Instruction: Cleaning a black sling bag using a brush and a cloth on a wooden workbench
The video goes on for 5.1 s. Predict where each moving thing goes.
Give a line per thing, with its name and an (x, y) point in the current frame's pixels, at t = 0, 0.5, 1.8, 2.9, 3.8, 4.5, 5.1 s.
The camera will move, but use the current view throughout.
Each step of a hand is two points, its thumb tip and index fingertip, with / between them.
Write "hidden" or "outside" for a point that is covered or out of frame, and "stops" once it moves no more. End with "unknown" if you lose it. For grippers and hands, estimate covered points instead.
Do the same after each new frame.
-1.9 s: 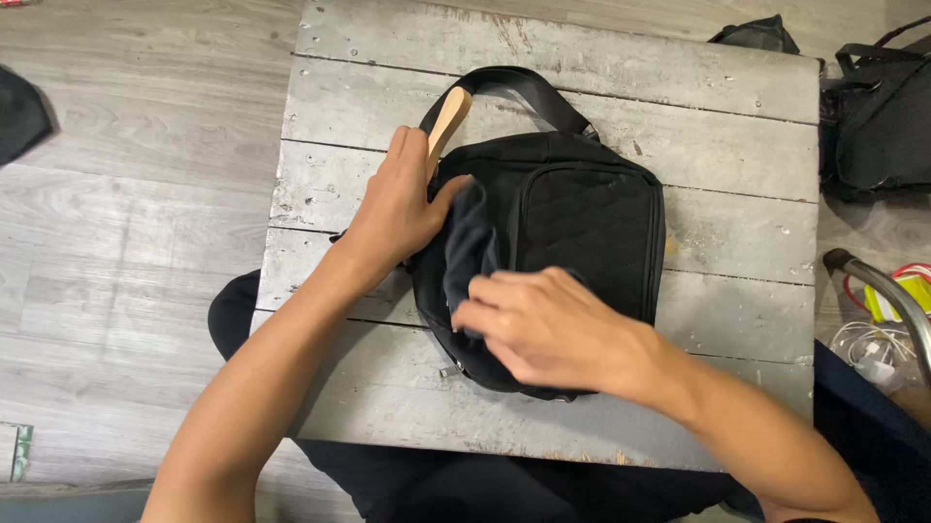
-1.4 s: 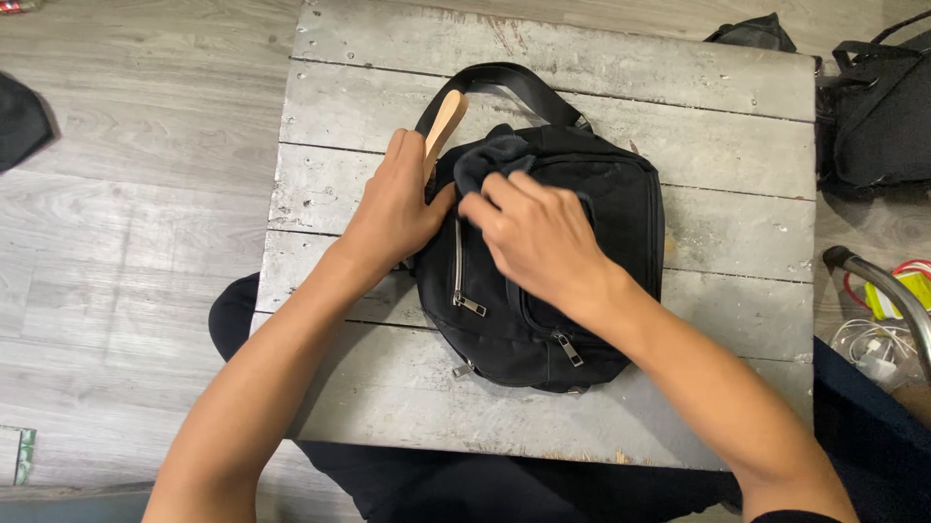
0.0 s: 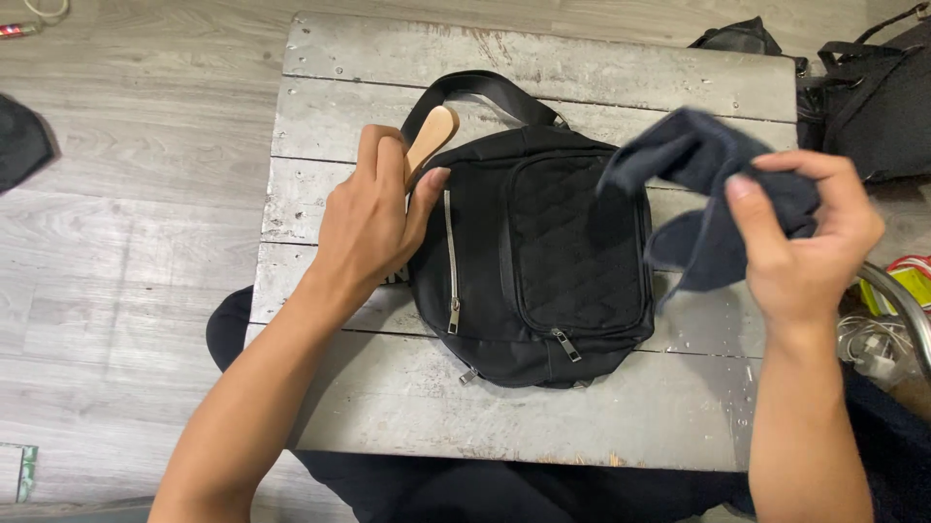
black sling bag: (531, 257) (531, 257) (464, 197) (458, 195) (456, 196) (488, 208) (482, 213)
wooden-handled brush: (419, 153) (535, 269) (629, 208) (585, 216) (581, 228) (513, 312) (593, 232)
left hand: (441, 171)/(403, 167) (505, 247)/(535, 240) (393, 169)/(347, 169) (489, 218)/(496, 173) (449, 228)/(451, 100) (500, 231)/(443, 119) (484, 226)/(418, 136)
right hand: (741, 178)/(761, 166) (545, 316)/(572, 244) (643, 229)/(636, 210) (595, 239)/(591, 204) (593, 245)/(590, 213) (524, 329)/(516, 298) (602, 242)/(600, 220)

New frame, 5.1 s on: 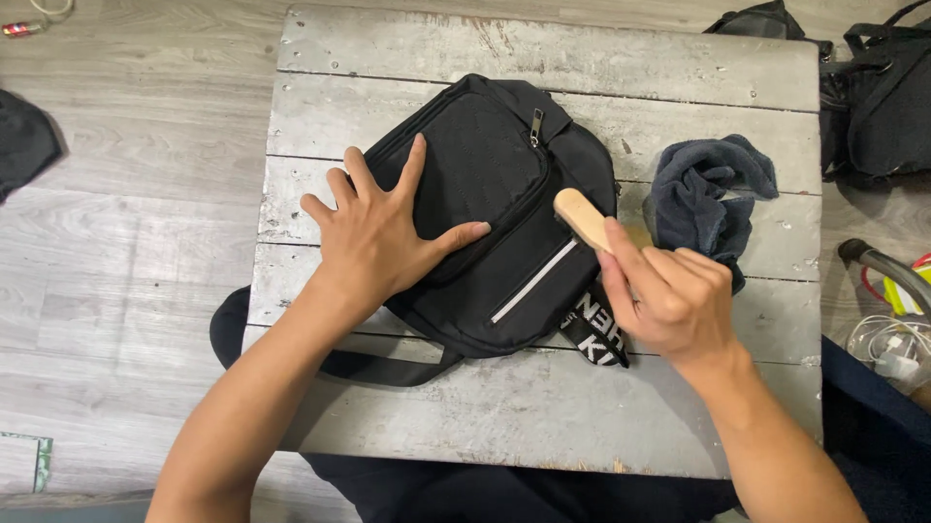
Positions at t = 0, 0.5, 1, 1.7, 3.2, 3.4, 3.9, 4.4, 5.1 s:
wooden-handled brush: (599, 235) (576, 246) (559, 270) (591, 254) (489, 339) (599, 227) (584, 243) (496, 333) (603, 229)
left hand: (486, 228)/(417, 134) (459, 220)/(407, 145) (500, 242)/(496, 179) (498, 248)/(505, 169) (487, 226)/(498, 162) stops
right hand: (609, 247)/(607, 223) (583, 264)/(586, 236) (573, 293)/(567, 262) (603, 270)/(601, 241) (496, 358)/(487, 327) (613, 240)/(612, 211) (599, 261)/(585, 234) (507, 354)/(496, 324) (608, 247)/(613, 216)

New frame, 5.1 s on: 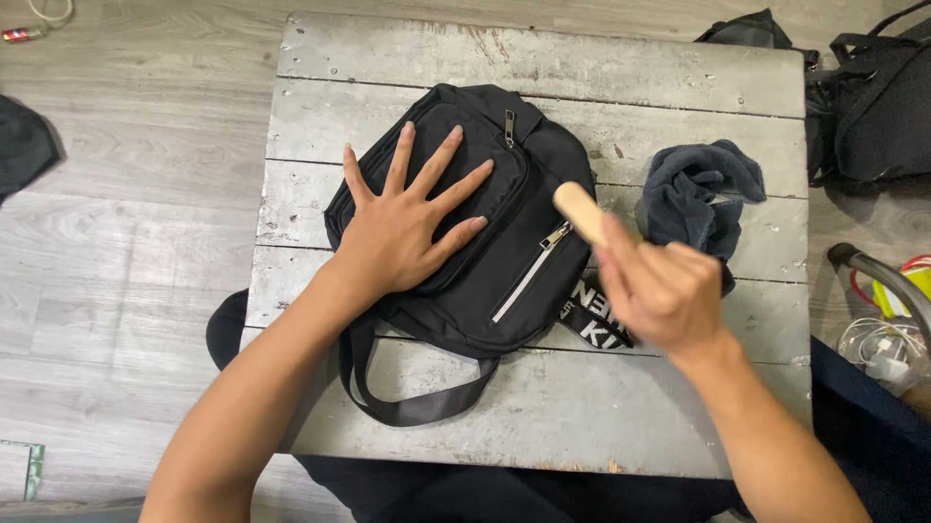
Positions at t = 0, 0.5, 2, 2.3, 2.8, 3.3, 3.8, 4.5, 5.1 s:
wooden-handled brush: (596, 230) (539, 288) (561, 263) (483, 353) (523, 311) (602, 234) (534, 305) (598, 231) (502, 336)
left hand: (482, 225)/(490, 165) (489, 255)/(490, 165) (483, 240)/(467, 149) (490, 232)/(466, 152) (488, 227)/(451, 144) (492, 238)/(509, 176) (492, 278)/(483, 153) (491, 252)/(498, 166) (485, 217)/(466, 140)
right hand: (601, 248)/(606, 216) (552, 307)/(549, 283) (577, 281)/(564, 260) (496, 367)/(481, 339) (547, 323)/(530, 305) (616, 246)/(613, 223) (552, 320)/(538, 304) (609, 243)/(607, 221) (516, 351)/(506, 324)

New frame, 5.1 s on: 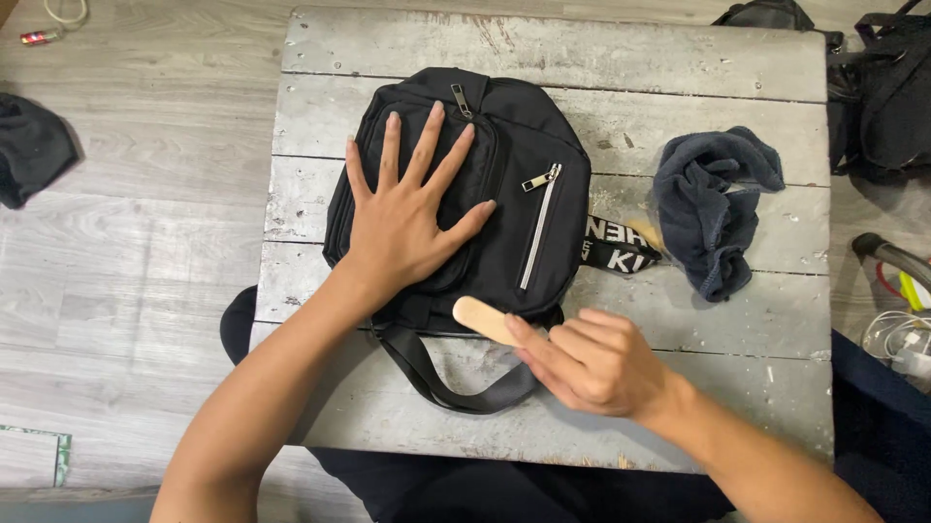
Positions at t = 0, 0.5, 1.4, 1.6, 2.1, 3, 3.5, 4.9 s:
black sling bag: (460, 202) (470, 202) (448, 219) (448, 221) (460, 236) (465, 250) stops
wooden-handled brush: (508, 330) (516, 314) (583, 239) (531, 303) (589, 209) (563, 180) (574, 221) (562, 257)
left hand: (489, 209)/(470, 130) (495, 218)/(485, 111) (461, 178)/(423, 142) (464, 181)/(423, 142) (479, 198)/(444, 155) (490, 234)/(456, 176) (489, 237)/(455, 174) (484, 253)/(464, 172)
right hand: (522, 345)/(512, 318) (539, 327)/(522, 305) (596, 253)/(594, 230) (544, 318)/(537, 292) (600, 223)/(598, 199) (570, 203)/(561, 171) (592, 243)/(572, 208) (582, 274)/(559, 250)

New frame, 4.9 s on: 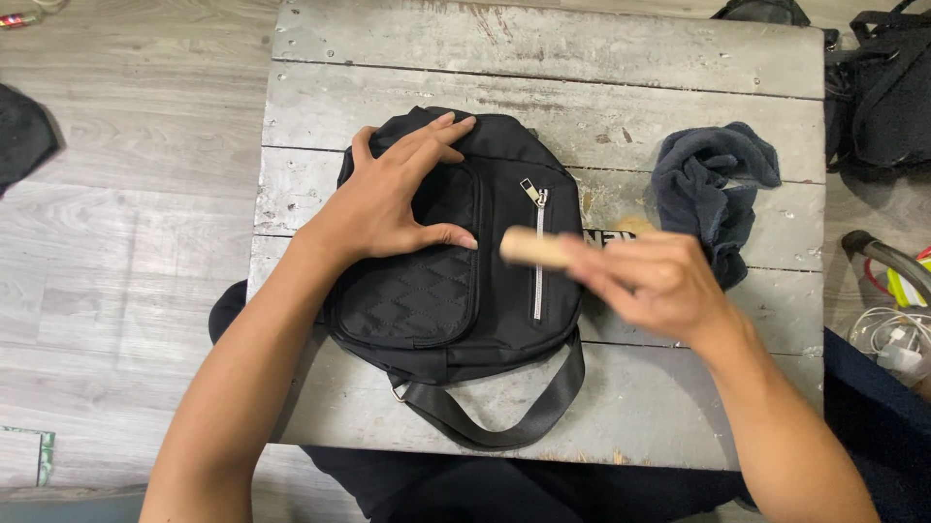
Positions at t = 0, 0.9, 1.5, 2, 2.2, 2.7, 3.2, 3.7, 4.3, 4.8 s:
black sling bag: (455, 244) (467, 247) (456, 237) (451, 239) (461, 197) (460, 192) (461, 187) (459, 186) stops
wooden-handled brush: (560, 254) (640, 195) (598, 197) (615, 199) (591, 228) (586, 234) (556, 293) (590, 243) (545, 269) (558, 266)
left hand: (481, 250)/(462, 166) (508, 265)/(460, 164) (490, 274)/(485, 180) (441, 280)/(520, 224) (427, 246)/(508, 209) (480, 231)/(512, 190) (472, 229)/(503, 188) (468, 224)/(499, 186) (463, 226)/(497, 192) (460, 225)/(494, 194)
right hand: (580, 272)/(557, 247) (655, 220)/(662, 177) (567, 234)/(584, 143) (569, 239)/(616, 256) (566, 250)/(584, 253) (592, 247)/(589, 208) (560, 306)/(549, 270) (595, 252)/(617, 256) (550, 280)/(565, 270) (569, 260)/(578, 252)

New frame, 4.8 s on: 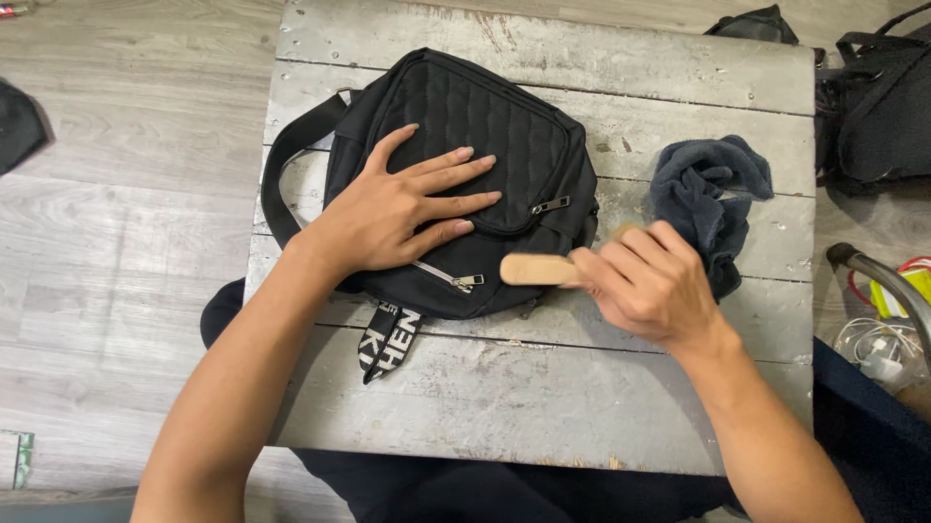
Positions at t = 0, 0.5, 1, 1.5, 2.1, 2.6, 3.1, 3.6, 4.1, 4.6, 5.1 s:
wooden-handled brush: (561, 270) (542, 252) (584, 211) (536, 268) (568, 271) (538, 289) (582, 250) (551, 304) (572, 380) (567, 346) (567, 346)
dark blue-grey cloth: (706, 206) (706, 206) (706, 206) (706, 206) (706, 206) (706, 206) (706, 206) (706, 206) (722, 177) (545, 187) (568, 235)
left hand: (466, 228)/(499, 197) (467, 229)/(501, 198) (467, 229)/(500, 202) (467, 228)/(501, 200) (469, 228)/(502, 198) (474, 219)/(501, 188) (472, 217)/(500, 184) (538, 291)/(551, 267) (563, 413)/(550, 368) (471, 194)/(488, 152) (475, 200)/(494, 157)
right hand: (573, 264)/(582, 257) (564, 236)/(545, 226) (604, 187)/(595, 189) (559, 248)/(550, 248) (590, 271)/(580, 260) (546, 305)/(551, 292) (594, 267)/(595, 252) (557, 312)/(552, 283) (678, 205)/(682, 152) (589, 229)/(552, 234) (566, 267)/(523, 286)

